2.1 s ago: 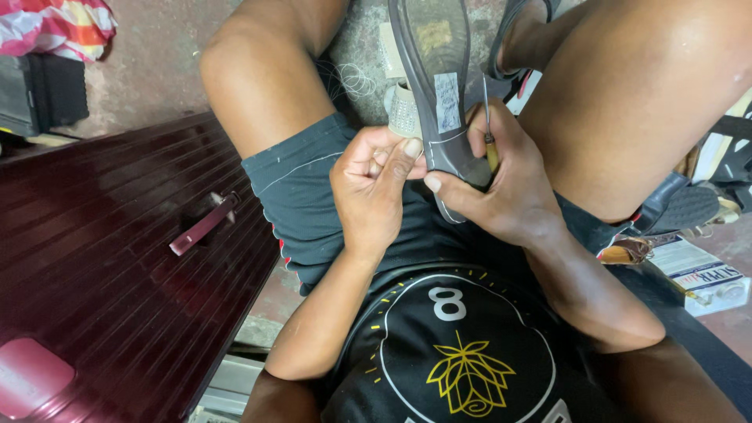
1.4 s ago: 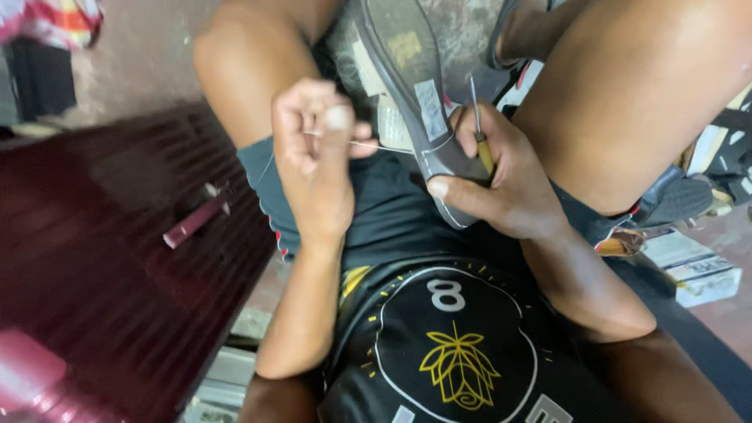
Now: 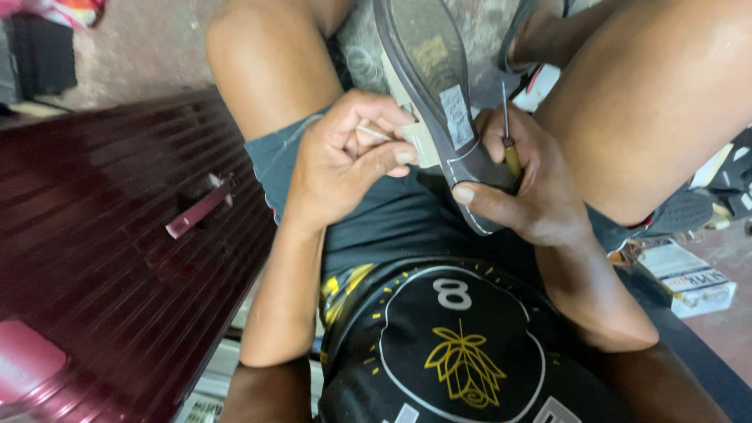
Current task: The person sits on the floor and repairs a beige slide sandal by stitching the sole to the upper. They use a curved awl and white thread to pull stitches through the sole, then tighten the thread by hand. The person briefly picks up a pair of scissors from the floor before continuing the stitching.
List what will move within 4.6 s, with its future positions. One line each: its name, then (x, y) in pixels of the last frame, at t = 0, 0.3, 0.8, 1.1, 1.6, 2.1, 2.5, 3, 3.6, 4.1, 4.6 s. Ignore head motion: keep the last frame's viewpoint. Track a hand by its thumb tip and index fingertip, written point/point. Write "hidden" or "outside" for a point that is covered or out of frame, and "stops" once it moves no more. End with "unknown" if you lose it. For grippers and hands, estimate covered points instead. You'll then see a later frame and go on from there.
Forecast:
beige slide sandal with glittery straps: (439, 100) (430, 107) (425, 115) (429, 114) (421, 120) (423, 120) (420, 117) (422, 114) (422, 118) (436, 114) (430, 103)
awl with yellowish handle: (508, 141) (499, 147) (485, 157) (494, 153) (478, 162) (486, 157) (483, 159) (482, 160) (481, 161) (482, 157) (491, 137)
white thread: (378, 134) (374, 157) (428, 172) (442, 173) (422, 178) (424, 177) (422, 176) (423, 175) (417, 178) (439, 166) hidden
left hand: (406, 147)/(402, 117) (410, 166)/(411, 138) (416, 162)/(420, 132) (405, 161)/(419, 137) (403, 154)/(412, 136) (403, 168)/(410, 133) (406, 167)/(417, 151) (406, 167)/(417, 151) (408, 168)/(419, 157) (417, 156)/(425, 131) (416, 181)/(389, 103)
right hand: (457, 191)/(499, 158) (447, 196)/(493, 163) (441, 203)/(485, 168) (445, 207)/(489, 175) (435, 211)/(477, 172) (441, 205)/(483, 171) (437, 204)/(480, 169) (437, 206)/(480, 171) (435, 207)/(477, 172) (435, 198)/(476, 163) (460, 178)/(484, 146)

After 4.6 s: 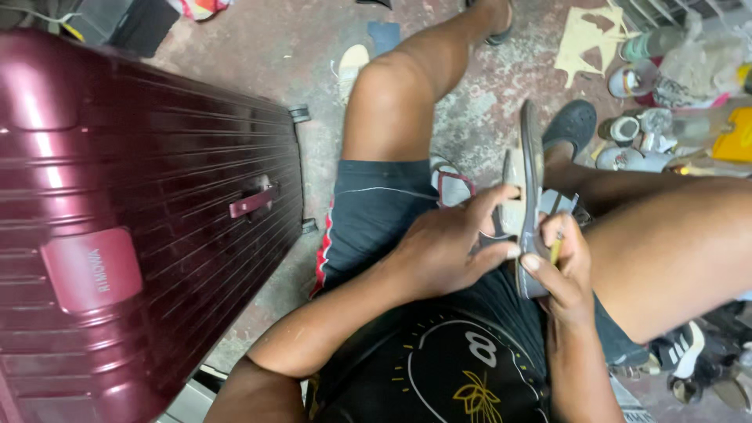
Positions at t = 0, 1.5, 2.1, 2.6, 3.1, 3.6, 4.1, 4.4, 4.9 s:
beige slide sandal with glittery straps: (526, 200) (697, 213) (554, 131) (644, 158) (622, 145) (597, 141) (592, 136) (569, 122) (536, 85)
white thread: hidden (733, 284) (541, 155) (626, 183) (608, 174) (588, 166) (583, 161) (568, 132) (525, 122)
left hand: (505, 251)/(505, 189) (619, 255)/(583, 207) (550, 157)/(532, 150) (660, 170)/(616, 169) (636, 157)/(594, 159) (622, 141)/(575, 146) (614, 135)/(569, 150) (591, 108)/(559, 129) (541, 92)/(528, 108)
right hand: (524, 262)/(547, 243) (711, 333)/(710, 293) outside outside outside (730, 297)/(750, 321) unknown

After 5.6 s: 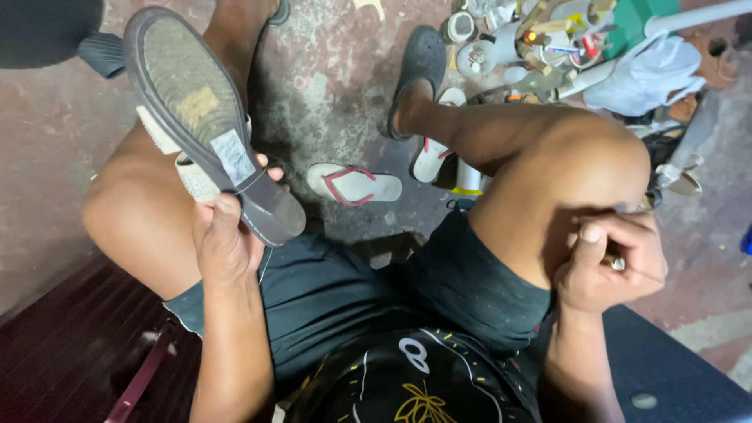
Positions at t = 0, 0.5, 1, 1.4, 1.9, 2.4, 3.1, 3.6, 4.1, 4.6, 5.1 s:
beige slide sandal with glittery straps: (211, 135) (193, 244) (316, 306) (312, 281) (349, 227) (328, 202) (304, 211) (291, 253) (359, 298) (315, 413) (315, 413)
beige slide sandal with glittery straps: (182, 164) (182, 164) (182, 164) (182, 164) (182, 164) (184, 161) (167, 153) (171, 167) (212, 163) (331, 154) (353, 159)
awl with yellowish handle: (616, 261) hidden hidden hidden hidden hidden hidden hidden hidden (509, 306) (433, 201)
white thread: (251, 184) (273, 228) (292, 266) (316, 280) (348, 298) (349, 279) (349, 274) (343, 275) (364, 288) (377, 311) (389, 332)
left hand: (225, 199)/(241, 148) (391, 220)/(382, 150) (462, 257)/(457, 153) (401, 257)/(344, 194) (172, 175)/(160, 189) (224, 173)/(193, 198) (195, 159)/(180, 169) (164, 245)/(159, 221) (217, 323)/(186, 273) (327, 337)/(301, 258) (339, 318)/(335, 254)
right hand: (657, 225)/(641, 228) (594, 197)/(606, 196) (517, 248)/(547, 200) (423, 262)/(436, 190) (475, 224)/(390, 230) (486, 215)/(386, 226) (482, 225)/(388, 226) (477, 224)/(385, 234) (462, 294)/(404, 288) (447, 302)/(448, 272) (414, 213)/(393, 206)

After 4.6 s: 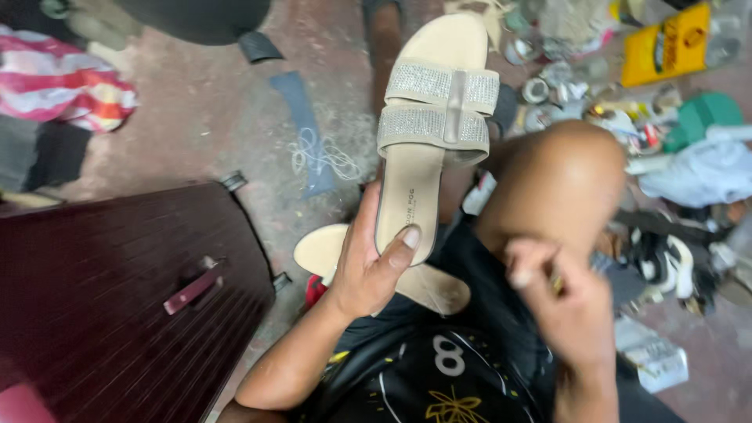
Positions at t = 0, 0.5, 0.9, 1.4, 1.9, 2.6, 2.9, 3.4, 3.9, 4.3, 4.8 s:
beige slide sandal with glittery straps: (428, 135) (440, 149) (437, 146) (443, 150) (451, 150) (430, 151) (433, 152) (439, 154) (439, 154) (446, 151) (421, 164)
awl with yellowish handle: (556, 282) (515, 164) (518, 160) (533, 174) (537, 174) (518, 186) (529, 177) (520, 182) (510, 188) (518, 184) (517, 174)
white thread: (418, 290) (428, 315) stops
left hand: (414, 231)/(404, 178) (419, 233)/(420, 195) (419, 229)/(426, 197) (445, 239)/(441, 200) (410, 219)/(442, 204) (423, 176)/(413, 176) (403, 172)/(402, 182) (404, 200)/(412, 188) (410, 190)/(403, 167) (423, 191)/(407, 147) (445, 209)/(426, 150)
right hand: (499, 268)/(504, 247) (496, 174)/(483, 160) (488, 171)/(485, 170) (501, 174)/(485, 160) (518, 181)/(487, 162) (471, 201)/(492, 170) (484, 195)/(502, 158) (481, 197)/(496, 161) (471, 203)/(491, 167) (481, 199)/(496, 165) (487, 172)/(489, 175)

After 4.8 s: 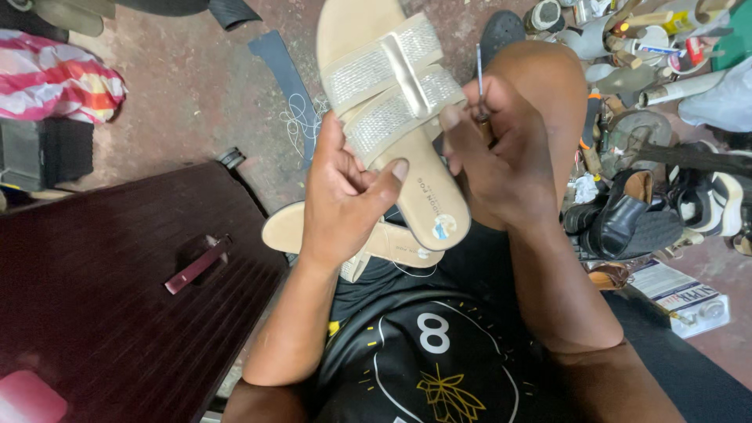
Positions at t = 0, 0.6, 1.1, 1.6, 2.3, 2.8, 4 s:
beige slide sandal with glittery straps: (394, 115) (392, 125) (428, 126) (430, 134) (386, 163) (330, 163) (376, 135)
awl with yellowish handle: (483, 114) (484, 112) (510, 74) (479, 84) (445, 102) (445, 73) (448, 101)
left hand: (399, 164)/(374, 99) (386, 155)/(380, 96) (416, 135)/(399, 99) (416, 149)/(397, 99) (356, 159)/(379, 125) (312, 147)/(358, 160) (366, 151)/(348, 96)
right hand: (448, 116)/(452, 119) (436, 128)/(468, 75) (490, 68)/(491, 78) (470, 108)/(456, 72) (428, 124)/(415, 81) (410, 101)/(413, 54) (412, 135)/(429, 75)

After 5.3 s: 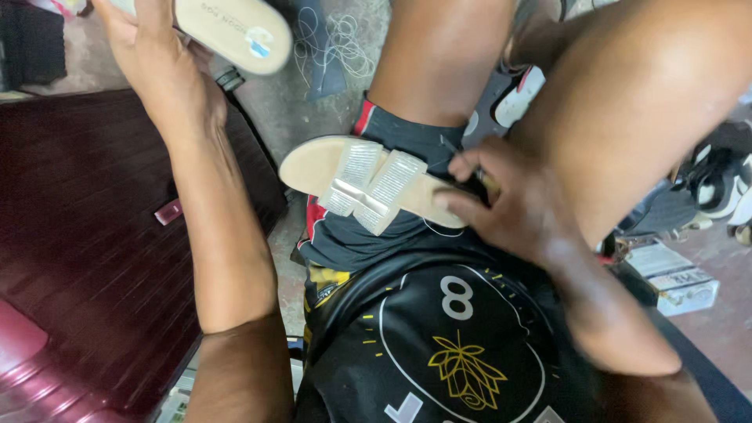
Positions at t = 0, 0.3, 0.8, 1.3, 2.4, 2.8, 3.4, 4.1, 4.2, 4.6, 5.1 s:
beige slide sandal with glittery straps: (376, 184) (382, 180) (390, 151) (398, 159) (436, 179) (427, 195) (413, 218) (435, 250) (437, 251) (439, 253) (437, 247)
beige slide sandal with glittery straps: (194, 14) (216, 45) (269, 115) stops
awl with yellowish handle: (482, 176) (455, 197) (462, 183) (473, 196) (513, 196) (507, 198) (496, 193) (510, 212) (513, 214) (514, 213) (508, 213)
white thread: (443, 233) (424, 219) (393, 195) (397, 207) (442, 190) (435, 207) (434, 215) (456, 244) (459, 246) (462, 248) (452, 243)
left hand: outside (211, 20)/(196, 6) (363, 189)/(323, 161) (357, 185)/(331, 167) (422, 159)/(425, 126) (423, 164)/(440, 135) (411, 172)/(418, 155) (418, 199)/(420, 185) (424, 200)/(425, 188) (429, 203)/(427, 195) (430, 208)/(443, 189)
right hand: (437, 194)/(459, 165) (427, 229)/(441, 194) (435, 203)/(436, 175) (442, 206)/(463, 179) (474, 217)/(491, 187) (468, 226)/(478, 194) (482, 225)/(457, 191) (517, 253)/(468, 222) (519, 252)/(467, 226) (523, 248)/(469, 227) (505, 254)/(463, 222)

